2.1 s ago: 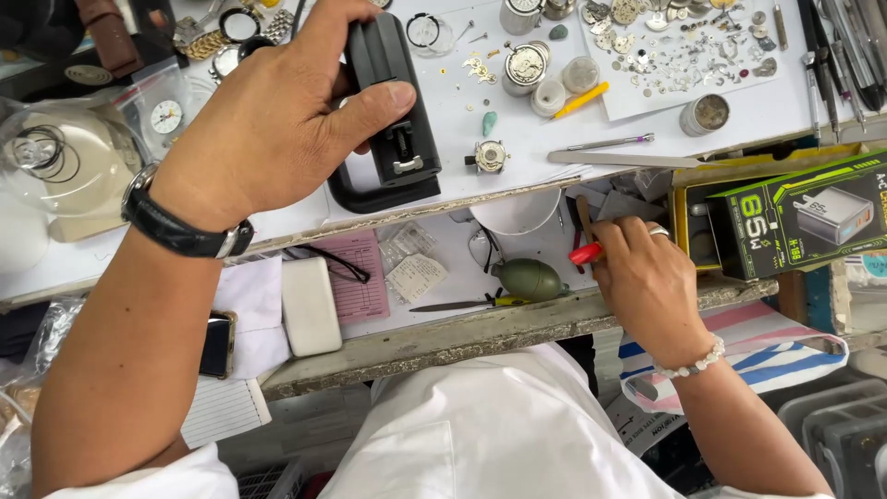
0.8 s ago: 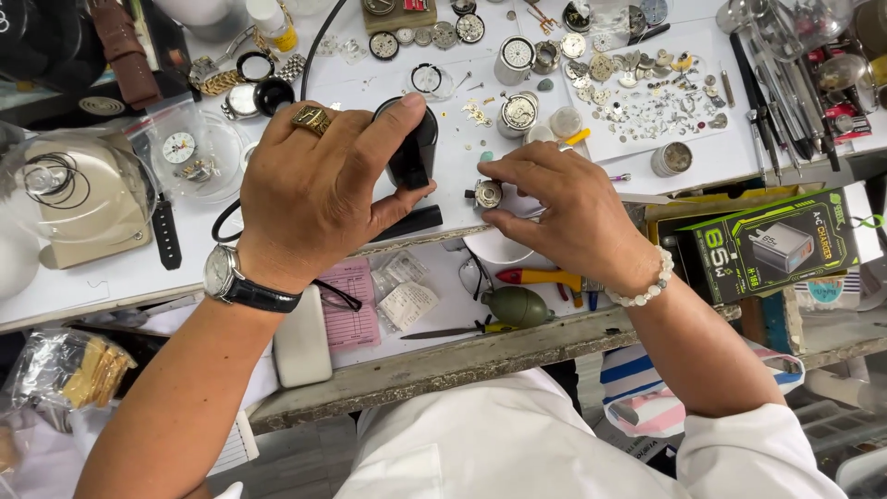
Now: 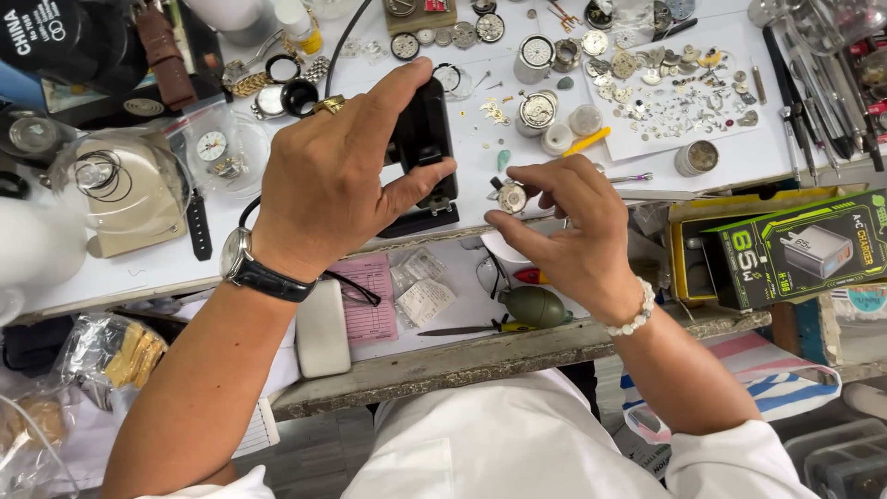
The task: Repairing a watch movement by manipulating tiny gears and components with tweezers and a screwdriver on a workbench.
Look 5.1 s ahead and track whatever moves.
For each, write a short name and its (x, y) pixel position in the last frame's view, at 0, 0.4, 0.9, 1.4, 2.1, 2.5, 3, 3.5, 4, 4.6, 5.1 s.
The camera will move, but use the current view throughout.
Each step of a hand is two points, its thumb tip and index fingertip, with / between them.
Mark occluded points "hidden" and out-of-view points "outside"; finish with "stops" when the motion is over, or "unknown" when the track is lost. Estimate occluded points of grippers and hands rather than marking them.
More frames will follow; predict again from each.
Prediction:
round silver watch movement: (511, 197) (515, 192) (541, 224) (567, 240) (546, 203) (544, 199) (587, 214) (471, 235) (440, 204) stops
small metal movement holder: (506, 194) (510, 190) (536, 225) (555, 242) (535, 208) (531, 204) (536, 189) stops
left hand: (455, 167)/(422, 70) (460, 170)/(413, 58) (501, 235)/(517, 217) (517, 239)/(529, 244) (492, 211)/(509, 210) (491, 208)/(508, 200) (488, 237)/(456, 173) (453, 174)/(429, 76) (446, 154)/(424, 68) stops
right hand: (491, 213)/(513, 174) (504, 205)/(518, 172) (536, 236)/(540, 207) (560, 258)/(564, 226) (544, 222)/(539, 193) (542, 222)/(536, 187) (571, 230)/(597, 195) (456, 239)/(490, 215) (424, 204)/(462, 195) stops

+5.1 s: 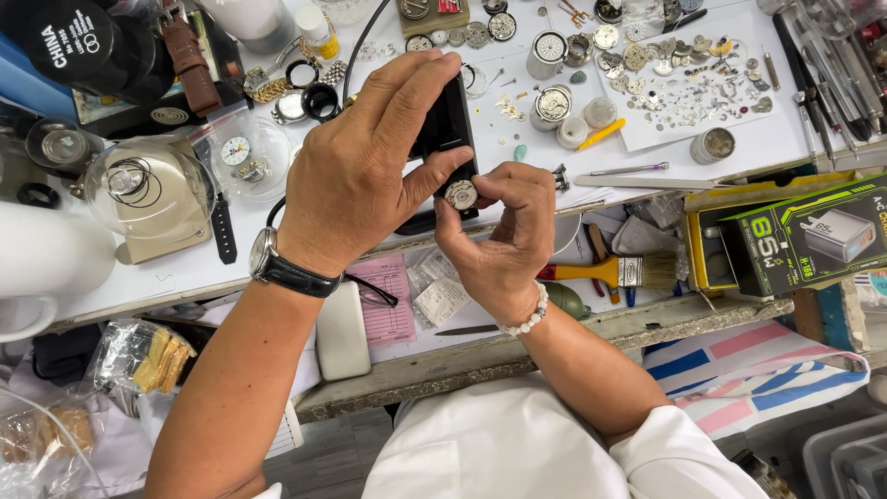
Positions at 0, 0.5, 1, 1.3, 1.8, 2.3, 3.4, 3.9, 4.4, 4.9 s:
left hand: (472, 151)/(450, 60) (466, 152)/(450, 63) (464, 152)/(438, 43) (456, 166)/(453, 67) (457, 164)/(454, 68) (457, 165)/(454, 67) (463, 171)/(450, 69) (466, 170)/(453, 67) (458, 177)/(456, 73) (471, 188)/(452, 51)
right hand: (446, 195)/(478, 187) (447, 194)/(480, 186) (439, 198)/(480, 178) (445, 196)/(479, 185) (448, 195)/(478, 185) (453, 197)/(477, 184) (441, 207)/(482, 191) (451, 193)/(477, 190) (440, 200)/(478, 188) (479, 242)/(511, 223)

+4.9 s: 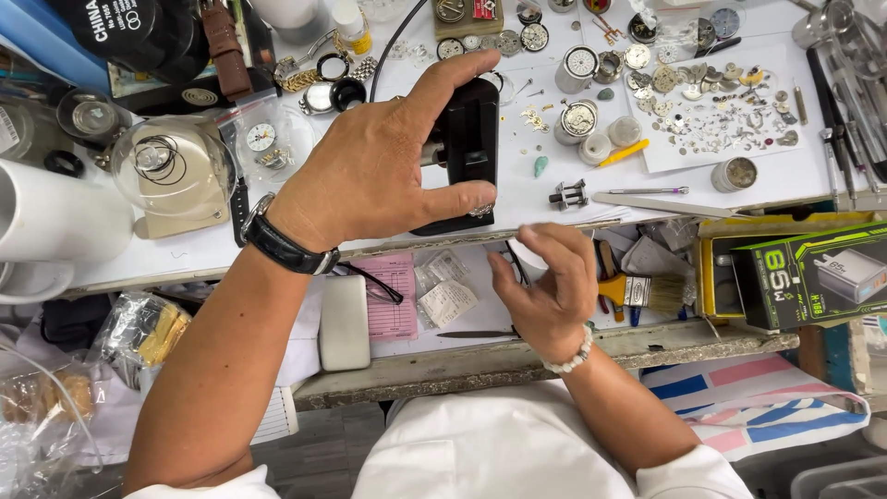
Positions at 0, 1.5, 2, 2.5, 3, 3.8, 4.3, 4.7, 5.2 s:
round silver watch movement: (480, 211) (467, 194) (475, 188) stops
clear plastic packet of crackers: (147, 330) (147, 330) (147, 330) (147, 330) (147, 330) (161, 335) (502, 333) (517, 320) (523, 304)
left hand: (494, 196)/(489, 58) (497, 174)/(477, 58) (528, 348)/(515, 305) (508, 307)/(502, 301) (448, 351)/(439, 345) (187, 347)/(141, 353) (498, 345)/(495, 317) (512, 326)/(511, 305) (518, 316)/(517, 287)
right hand: (494, 249)/(528, 234) (497, 353)/(498, 339) (507, 340)/(509, 336) (506, 338)/(512, 329) (495, 342)/(502, 340) (503, 351)/(509, 345) (524, 343)/(534, 323) (542, 329)/(550, 330) (541, 315)/(547, 298)

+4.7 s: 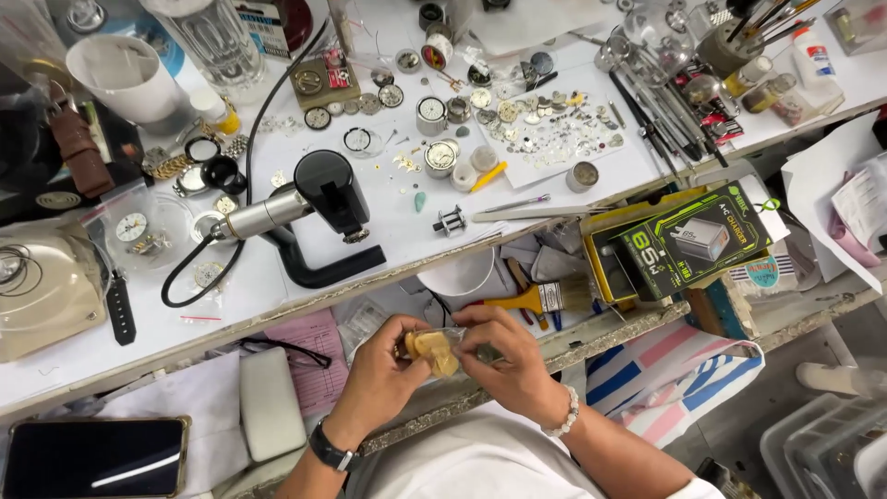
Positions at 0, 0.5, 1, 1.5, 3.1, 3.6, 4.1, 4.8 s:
clear plastic packet of crackers: (434, 349) (436, 332) (431, 328) (436, 335) (434, 345) (424, 343) (179, 443) outside
left hand: (432, 356)/(428, 336) (435, 346)/(429, 318) (427, 342)/(423, 313) (434, 347)/(428, 317) (434, 351)/(427, 321) (426, 348)/(418, 335) (191, 431)/(169, 419) outside
right hand: (457, 352)/(462, 350) (454, 338)/(456, 321) (456, 335)/(462, 321) (459, 350)/(463, 337) (455, 336)/(460, 326) outside (486, 474)/(473, 454) (581, 386)/(590, 386)

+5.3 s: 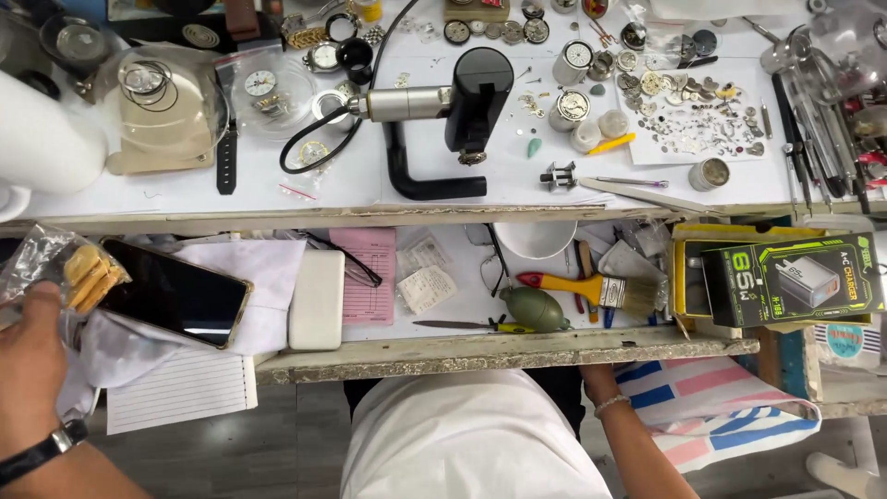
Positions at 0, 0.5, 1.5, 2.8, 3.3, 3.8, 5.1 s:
black timegrapher microphone stand: (466, 111) (466, 111) (475, 129) (480, 102) (485, 107) (473, 120) hidden
round silver watch movement: (473, 157) (473, 157) hidden (486, 175) (495, 172) (518, 284) (531, 325)
left hand: (49, 288)/(59, 359) (124, 287)/(60, 263) (506, 158)/(505, 53) (507, 121)/(484, 38) (505, 125)/(483, 44) (503, 168)/(498, 11) unknown
right hand: (597, 430)/(604, 444) (593, 371)/(605, 388) (511, 275)/(538, 245) (466, 168)/(500, 166) (473, 171)/(498, 166) (506, 285)/(538, 263) (526, 330)/(552, 309)

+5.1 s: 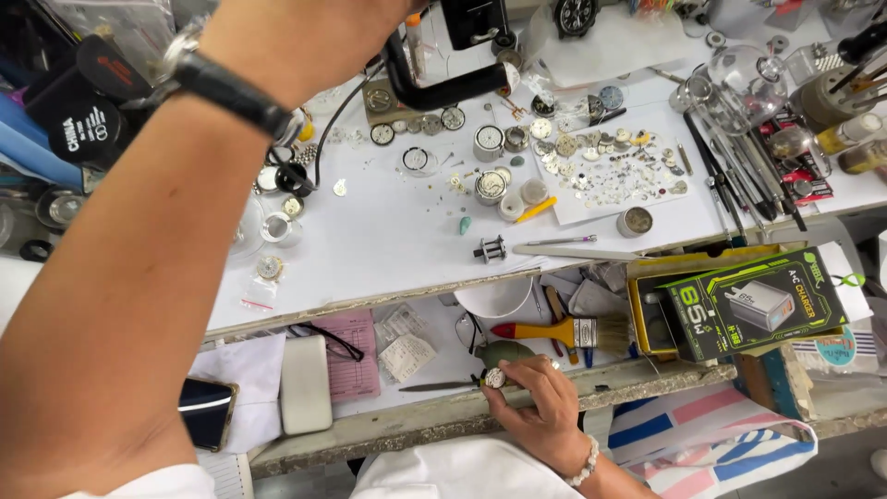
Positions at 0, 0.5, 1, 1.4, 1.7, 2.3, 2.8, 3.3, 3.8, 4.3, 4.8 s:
round silver watch movement: (495, 377) (495, 377) (495, 377) (495, 378) (494, 379) (495, 374) (500, 375) (542, 351) (406, 259) stops
small metal movement holder: (489, 249) (489, 249) (489, 249) (489, 249) (489, 249) (489, 249) (489, 249) (469, 257) (409, 260) stops
right hand: (485, 386)/(503, 365) (484, 386)/(505, 364) (485, 386)/(506, 365) (484, 389)/(504, 366) (484, 389)/(504, 366) (485, 383)/(506, 364) (490, 383)/(510, 364) (530, 363)/(549, 337) (409, 278)/(402, 248) (402, 272)/(396, 244) (421, 275)/(413, 233)

